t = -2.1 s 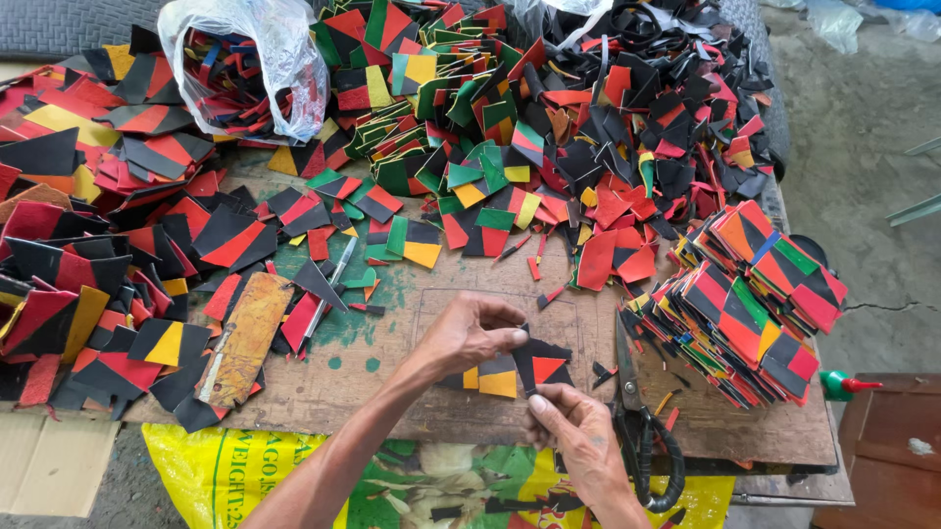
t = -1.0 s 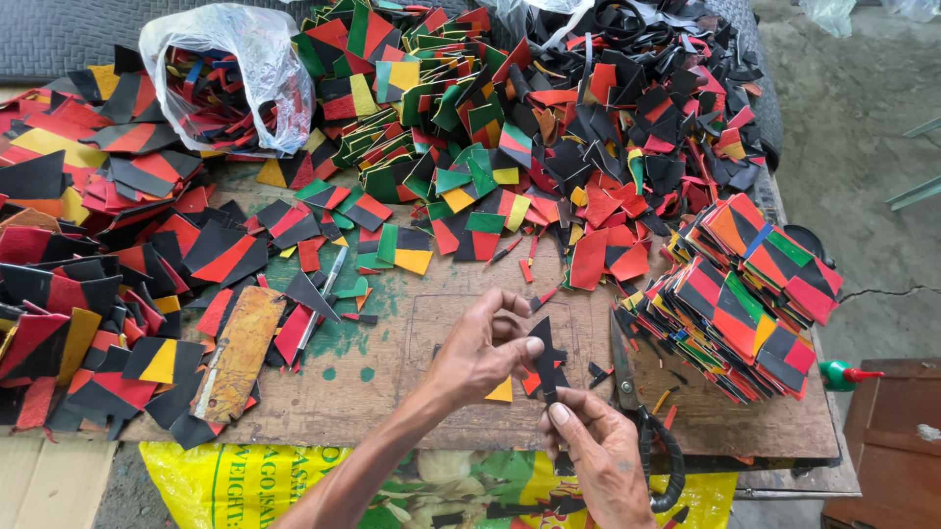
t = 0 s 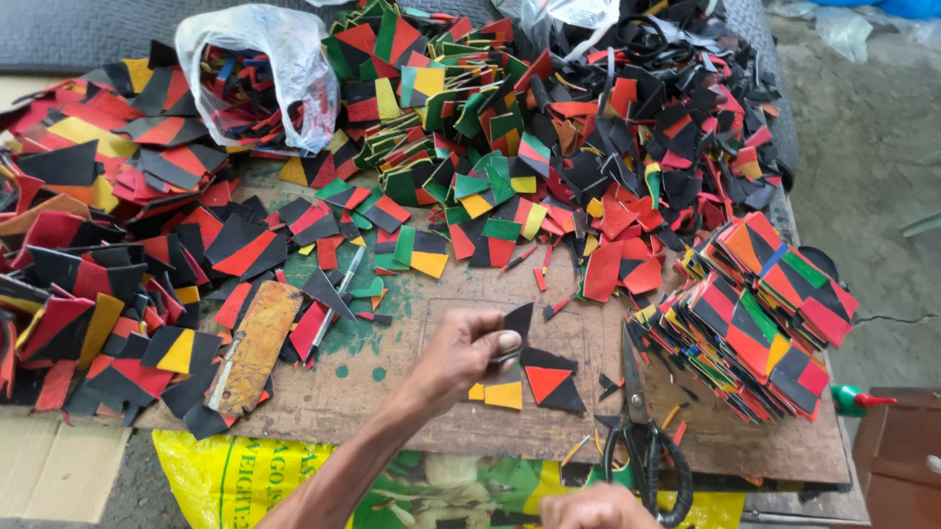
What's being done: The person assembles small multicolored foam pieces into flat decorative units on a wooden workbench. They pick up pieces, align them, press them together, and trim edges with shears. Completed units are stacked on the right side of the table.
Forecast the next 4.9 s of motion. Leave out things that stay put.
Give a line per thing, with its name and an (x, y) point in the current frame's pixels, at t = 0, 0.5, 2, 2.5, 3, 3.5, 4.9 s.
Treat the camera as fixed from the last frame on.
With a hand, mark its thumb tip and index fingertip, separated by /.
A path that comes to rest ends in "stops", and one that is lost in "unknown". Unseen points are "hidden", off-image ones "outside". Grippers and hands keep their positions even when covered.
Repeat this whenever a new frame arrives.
yellow, green and black foam patch: (497, 391) (497, 391) (497, 391) (497, 366) stops
black foam strip: (516, 326) (519, 363) (536, 359) (533, 363) (528, 364) (533, 358) (526, 366)
left hand: (520, 334)/(519, 347) (513, 355)/(517, 356) (523, 371)/(528, 360) (489, 330)/(492, 325) (486, 333)/(489, 325) (485, 336)/(487, 326) (489, 343)/(491, 335)
right hand: (598, 527)/outside outside (550, 372)/(544, 347) (543, 347)/(549, 318) (538, 342)/(551, 318) (544, 340)/(557, 314) (532, 345)/(546, 325)

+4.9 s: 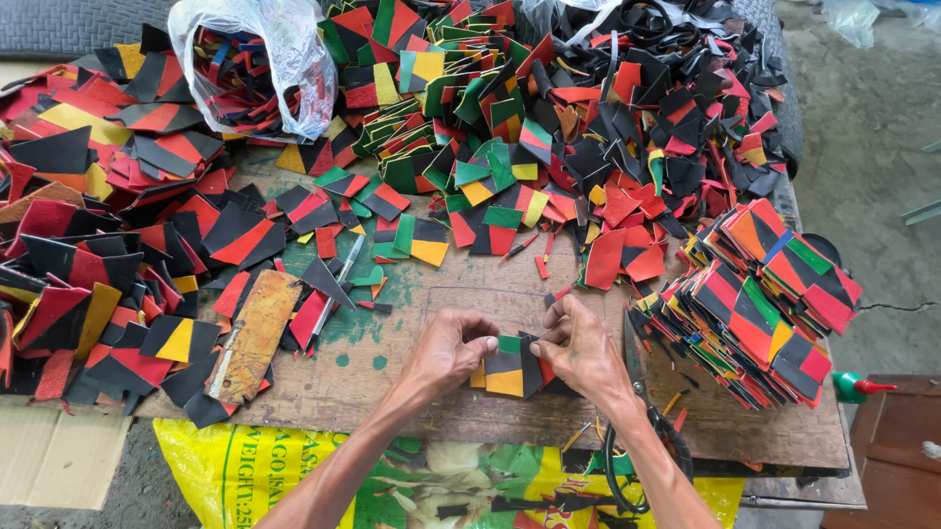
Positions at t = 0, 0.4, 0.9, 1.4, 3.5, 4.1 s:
black-handled shears: (641, 400) (641, 400) (641, 400) (641, 400) (575, 463) (545, 468)
yellow, green and black foam patch: (500, 367) (499, 367) (500, 365) (502, 366) hidden (466, 346)
black foam strip: (531, 366) (529, 365) (528, 364) (583, 373) (520, 375) (533, 385)
left hand: (494, 341)/(496, 334) (493, 342)/(497, 333) (492, 348)/(498, 341) (494, 339)/(500, 330) (506, 378)/(515, 350) (516, 396)/(526, 355)
right hand: (537, 345)/(552, 325) (536, 345)/(550, 325) (535, 346)/(550, 327) (596, 355)/(614, 332) (555, 522)/(568, 502) (516, 509)/(528, 500)

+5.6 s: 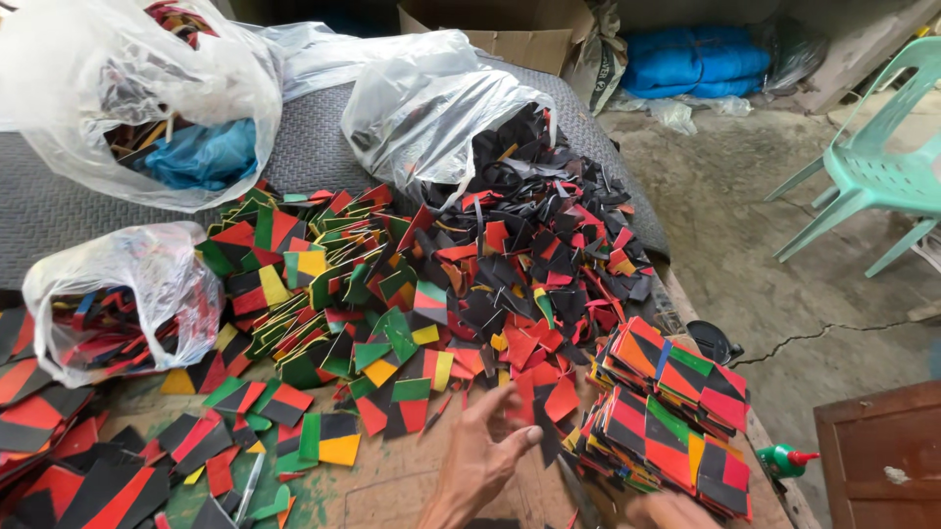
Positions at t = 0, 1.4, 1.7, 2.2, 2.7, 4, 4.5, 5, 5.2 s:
clear plastic bag of black scraps: (434, 118) (434, 118) (434, 118) (434, 118) (434, 118) (419, 140) (408, 135) (377, 140) (377, 154)
long narrow black foam strip: hidden (560, 314) (520, 331) stops
left hand: (533, 432)/(514, 389) (481, 423)/(481, 409) (455, 443)/(456, 419) (439, 402)/(442, 385) (448, 212)/(446, 222) (435, 215)/(447, 204) (393, 175)/(397, 158) (368, 151)/(361, 129) (360, 186)/(369, 154)
right hand: (623, 506)/(631, 489) (564, 311)/(569, 309) (591, 246)/(591, 241) (562, 229)/(568, 197) (520, 272)/(508, 234) (484, 165)/(477, 151) (492, 136)/(483, 130) (457, 104)/(448, 93) (467, 132)/(454, 125)

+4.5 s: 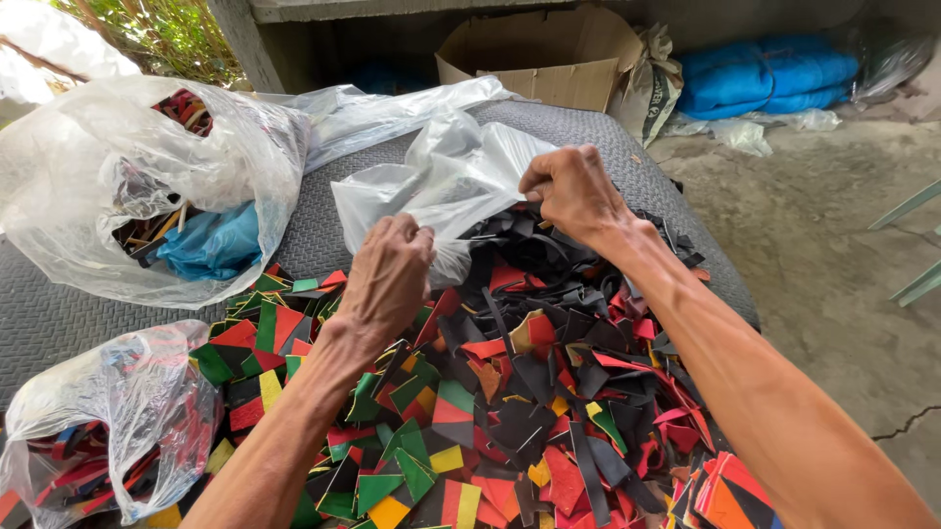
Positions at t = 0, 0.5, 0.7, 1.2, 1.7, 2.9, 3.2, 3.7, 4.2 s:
clear plastic bag of black scraps: (441, 184) (404, 200) (404, 215) (400, 214) (433, 231) (440, 224) (492, 230) (508, 217) (517, 223)
left hand: (424, 254)/(427, 234) (391, 240)/(380, 217) (386, 276)/(394, 239) (448, 300)/(442, 261) (531, 311)/(522, 223) (509, 300)/(510, 251) (543, 354)/(556, 297) (485, 311)/(513, 270) (485, 320)/(492, 298)
right hand: (535, 191)/(523, 187) (489, 184)/(477, 174) (505, 210)/(488, 203) (497, 188)/(486, 186) (479, 168)/(476, 166) (601, 214)/(587, 207) (653, 249)/(631, 237) (668, 299)/(645, 260) (518, 307)/(522, 250)

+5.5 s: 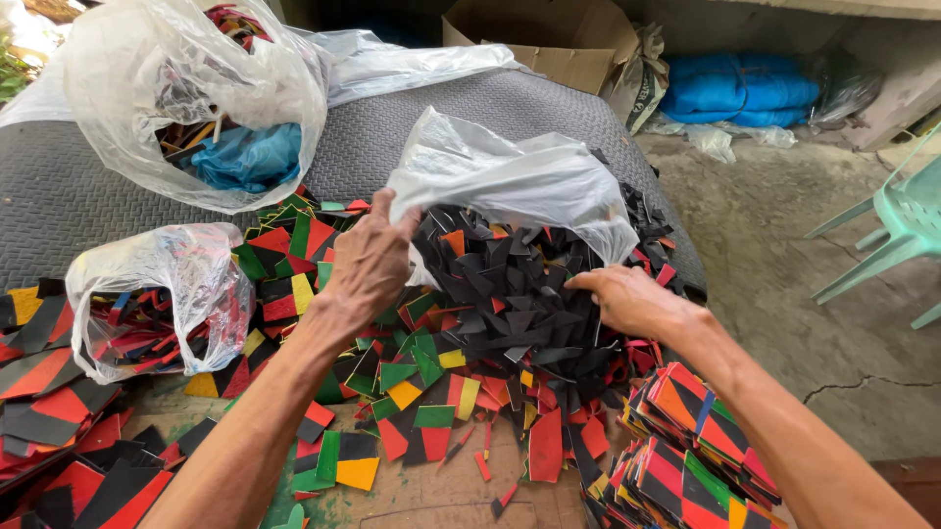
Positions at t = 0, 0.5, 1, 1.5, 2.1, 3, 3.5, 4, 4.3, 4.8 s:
black foam wedge: hidden hidden hidden (562, 261) outside outside outside outside stops
left hand: (391, 239)/(415, 203) (388, 332)/(407, 280) (348, 513)/(362, 485) outside/(328, 523) outside/(445, 509) outside outside outside outside outside
right hand: (600, 299)/(570, 284) (599, 243)/(590, 240) (545, 282)/(557, 259) (573, 242)/(574, 236) outside outside outside outside outside outside

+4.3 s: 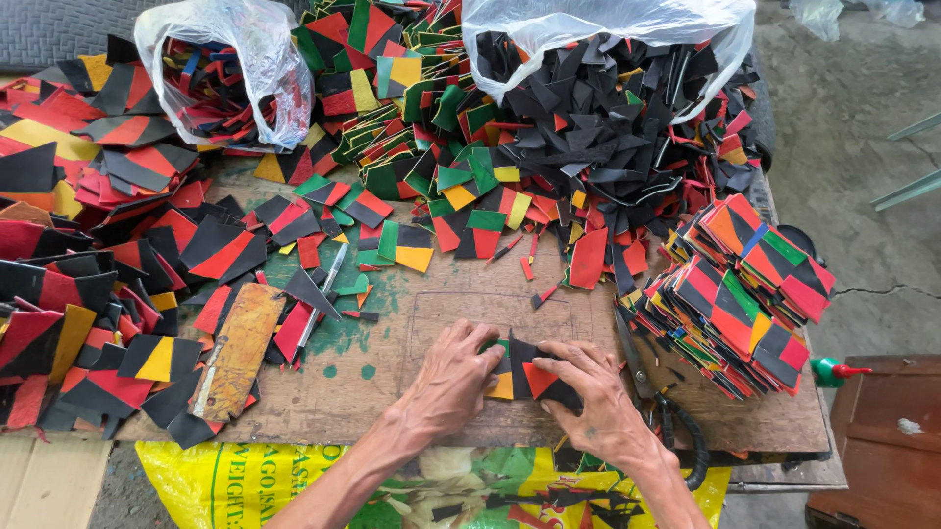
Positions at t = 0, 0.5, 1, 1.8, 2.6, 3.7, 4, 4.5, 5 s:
orange-brown rectangular template with small blade: (240, 351) (240, 351) (240, 351) (241, 353) (498, 375) (458, 342) (453, 334) (501, 379) (510, 373)
left hand: (489, 384)/(501, 353) (474, 361)/(484, 333) (332, 371)/(322, 356) (224, 394)/(187, 378) (455, 362)/(454, 345) (408, 339)/(405, 323) (405, 333)/(404, 317) (462, 361)/(463, 347) (468, 358)/(466, 341)
right hand: (548, 410)/(536, 363) (595, 376)/(601, 344) (629, 439)/(630, 420) (571, 413)/(583, 378) (570, 413)/(580, 376) (571, 412)/(568, 381) (571, 416)/(571, 381) (573, 407)/(576, 366) (572, 405)/(574, 367)

